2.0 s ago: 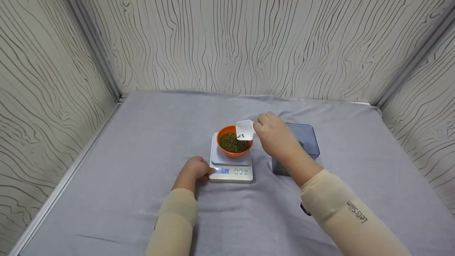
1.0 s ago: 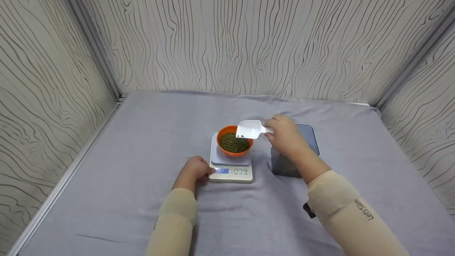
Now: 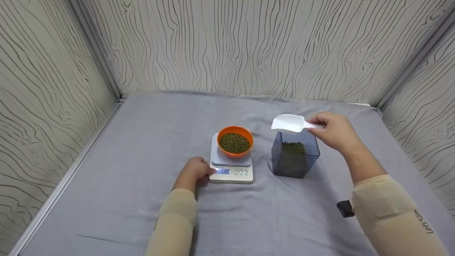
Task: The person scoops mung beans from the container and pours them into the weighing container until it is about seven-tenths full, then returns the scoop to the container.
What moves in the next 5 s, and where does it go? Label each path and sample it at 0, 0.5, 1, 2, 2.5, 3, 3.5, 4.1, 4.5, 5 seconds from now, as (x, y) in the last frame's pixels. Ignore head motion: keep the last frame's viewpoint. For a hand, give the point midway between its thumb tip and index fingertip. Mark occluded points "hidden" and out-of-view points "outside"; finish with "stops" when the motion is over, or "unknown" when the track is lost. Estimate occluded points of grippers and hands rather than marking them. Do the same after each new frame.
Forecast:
white plastic scoop: (294, 124) (305, 129) (304, 141) (296, 151) (299, 151) (296, 150) (294, 147) (297, 145) (299, 145) (302, 144)
right hand: (313, 134) (325, 137) (323, 146) (306, 149) (309, 153) (307, 156) (305, 153) (312, 152) (315, 152) (319, 151)

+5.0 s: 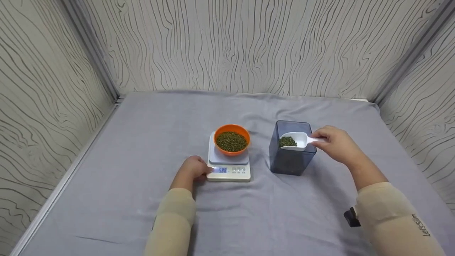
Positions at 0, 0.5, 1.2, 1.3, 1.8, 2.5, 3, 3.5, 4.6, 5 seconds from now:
white plastic scoop: (299, 141) (303, 139) (304, 137) (303, 137) (291, 126) (260, 131) (252, 130) (248, 129) (268, 124) (289, 121)
right hand: (316, 148) (322, 148) (321, 149) (320, 148) (309, 138) (278, 138) (269, 137) (265, 134) (286, 133) (307, 132)

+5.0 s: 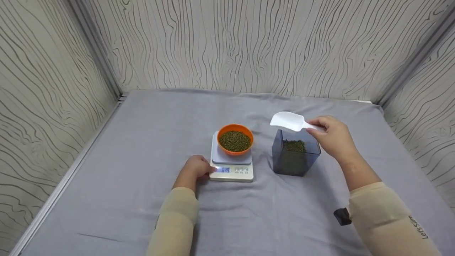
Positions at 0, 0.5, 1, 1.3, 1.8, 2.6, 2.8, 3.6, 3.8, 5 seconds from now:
white plastic scoop: (293, 122) (308, 129) (301, 143) (298, 146) (295, 147) (292, 146) (291, 145) (295, 147) (296, 147) (302, 144)
right hand: (312, 133) (328, 137) (317, 147) (313, 150) (310, 150) (302, 152) (302, 151) (309, 152) (311, 152) (321, 153)

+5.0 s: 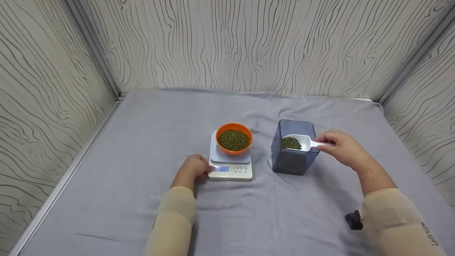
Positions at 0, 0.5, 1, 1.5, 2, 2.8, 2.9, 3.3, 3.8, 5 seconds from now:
white plastic scoop: (301, 143) (305, 142) (307, 139) (306, 138) (293, 126) (254, 130) (252, 131) (250, 128) (248, 125) (258, 123)
right hand: (320, 151) (324, 151) (325, 152) (324, 149) (312, 138) (272, 139) (270, 138) (267, 134) (266, 131) (277, 132)

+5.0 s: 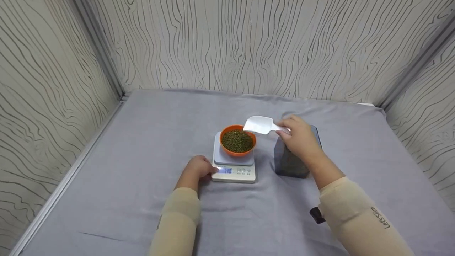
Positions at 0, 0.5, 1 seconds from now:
white plastic scoop: (263, 125) (295, 124) (300, 144)
right hand: (282, 134) (314, 135) (318, 149)

